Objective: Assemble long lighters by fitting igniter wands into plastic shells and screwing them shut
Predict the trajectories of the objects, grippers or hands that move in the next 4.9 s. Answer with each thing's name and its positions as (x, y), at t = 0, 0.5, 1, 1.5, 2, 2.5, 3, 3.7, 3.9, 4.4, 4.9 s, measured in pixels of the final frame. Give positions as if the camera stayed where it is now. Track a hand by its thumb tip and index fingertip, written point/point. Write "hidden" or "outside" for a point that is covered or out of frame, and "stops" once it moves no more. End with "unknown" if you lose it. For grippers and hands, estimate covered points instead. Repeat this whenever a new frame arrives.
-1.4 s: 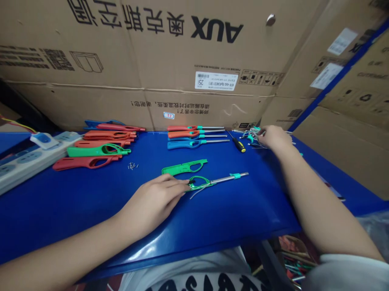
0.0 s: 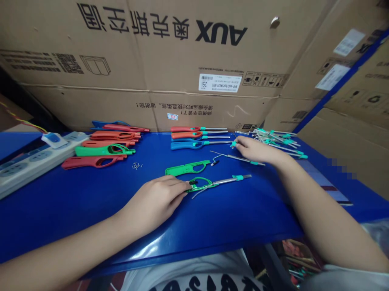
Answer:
green lighter shell half with fuel tank: (192, 185) (192, 185) (192, 185) (190, 187) (189, 188) (190, 187) (186, 187) (183, 188) (182, 189) (182, 189) (189, 190)
small teal plastic trigger: (234, 145) (235, 149) (230, 155) (223, 163) (215, 159) (213, 167) (195, 184) (192, 184) (193, 183) (191, 186) (194, 187)
left hand: (185, 192)/(192, 190) (186, 192)/(192, 189) (185, 192)/(192, 189) (186, 193)/(192, 189) (186, 194)/(192, 191) (189, 191)/(194, 184) (187, 192)/(191, 186) (186, 193)/(190, 185) (186, 193)/(190, 185) (186, 194)/(190, 185) (188, 194)/(195, 182)
right hand: (236, 145)/(237, 149) (238, 155)/(238, 154) unknown

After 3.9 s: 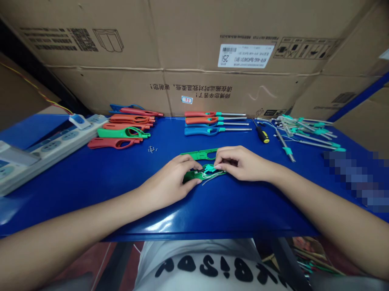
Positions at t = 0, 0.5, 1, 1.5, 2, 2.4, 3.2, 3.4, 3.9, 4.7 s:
green lighter shell half with fuel tank: (196, 174) (195, 174) (202, 176) (202, 174) (202, 173) (202, 173) (204, 172) stops
metal igniter wand with teal collar: hidden hidden hidden hidden hidden (241, 171) (245, 167) (245, 167) (259, 178) (260, 180)
left hand: (199, 179)/(203, 171) (200, 179)/(203, 171) (201, 180)/(208, 169) (199, 180)/(206, 169) (197, 181)/(201, 172) (196, 180)/(202, 172) (198, 179)/(203, 171) (198, 178)/(204, 171) (202, 175)/(210, 171) (201, 175)/(212, 170)
right hand: (216, 167)/(219, 172) (217, 173)/(216, 179) (221, 173)/(220, 177) (221, 172)/(219, 176) (230, 169)/(228, 171) (229, 171)/(232, 168) (230, 168)/(236, 174) (227, 170)/(236, 171) (231, 179)/(242, 178) (232, 180)/(242, 180)

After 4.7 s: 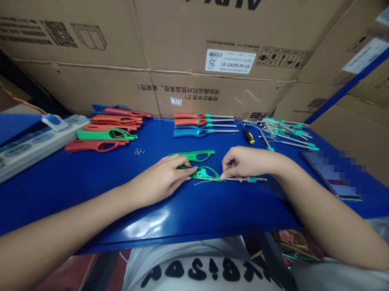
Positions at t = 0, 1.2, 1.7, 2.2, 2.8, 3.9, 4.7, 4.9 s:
metal igniter wand with teal collar: (245, 179) (238, 172) (242, 167) (242, 167) (242, 167) hidden hidden hidden
left hand: (190, 176)/(201, 171) (190, 177)/(198, 172) (189, 179)/(196, 174) (192, 176)/(201, 167) (199, 167)/(203, 167) (193, 160)/(194, 162) (197, 172)/(196, 168) (197, 172)/(197, 169)
right hand: (220, 181)/(230, 180) (217, 175)/(230, 172) (267, 124)/(270, 120) (264, 123)/(265, 124) (195, 172)/(198, 170) (198, 173)/(202, 169) (200, 171)/(199, 171) (200, 169)/(200, 171)

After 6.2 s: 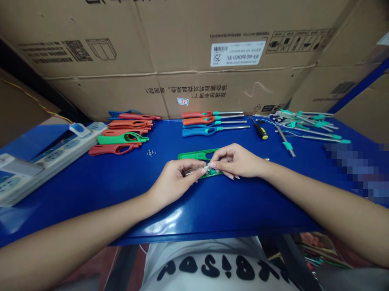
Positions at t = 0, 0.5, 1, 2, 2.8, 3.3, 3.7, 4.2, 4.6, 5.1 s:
left hand: (208, 171)/(209, 167) (207, 171)/(206, 166) (208, 172)/(206, 167) (207, 174)/(206, 169) (198, 179)/(200, 175) (198, 178)/(201, 178) (199, 177)/(201, 177) (199, 176)/(201, 177) (198, 176)/(199, 177) (203, 181)/(209, 174)
right hand: (207, 169)/(213, 170) (209, 164)/(217, 167) (208, 165)/(215, 167) (208, 169)/(217, 168) (210, 149)/(214, 161) (211, 167)/(205, 167) (211, 172)/(206, 172) (214, 181)/(203, 181) (221, 169)/(216, 170) (223, 170)/(218, 173)

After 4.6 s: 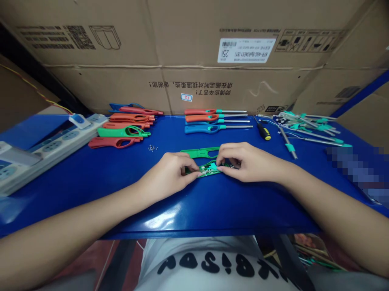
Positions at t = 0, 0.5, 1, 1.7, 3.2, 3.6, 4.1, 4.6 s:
green lighter shell cover half: (202, 152) (202, 152) (202, 152) (203, 152) (205, 165) stops
left hand: (200, 173)/(200, 175) (205, 179)/(211, 172) (204, 179)/(214, 174) (201, 174)/(213, 172) (197, 173)/(198, 168) stops
right hand: (223, 168)/(218, 169) (225, 168)/(220, 171) (228, 167)/(222, 170) (226, 155)/(219, 155) (217, 172)/(217, 162) stops

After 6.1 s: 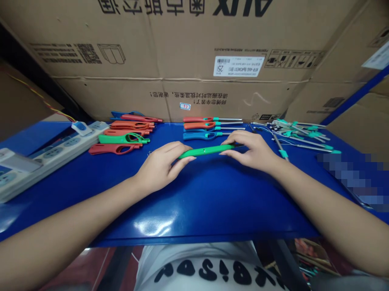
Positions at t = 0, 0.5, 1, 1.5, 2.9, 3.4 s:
green lighter shell half with fuel tank: (204, 154) (201, 163) (197, 173) (196, 171) stops
green lighter shell cover half: (204, 150) (201, 160) (197, 170) (196, 167) stops
metal igniter wand with teal collar: (250, 145) (250, 146) (249, 146) (243, 147) (237, 146) (243, 146)
left hand: (193, 160)/(194, 155) (198, 169)/(198, 167) (197, 162)/(205, 176) (199, 160)/(194, 177) (197, 158)/(193, 175) (192, 163)/(202, 174)
right hand: (222, 154)/(223, 149) (215, 163)/(215, 156) (216, 170)/(206, 162) (213, 171)/(208, 164) (222, 154)/(216, 153) (227, 155)/(217, 154)

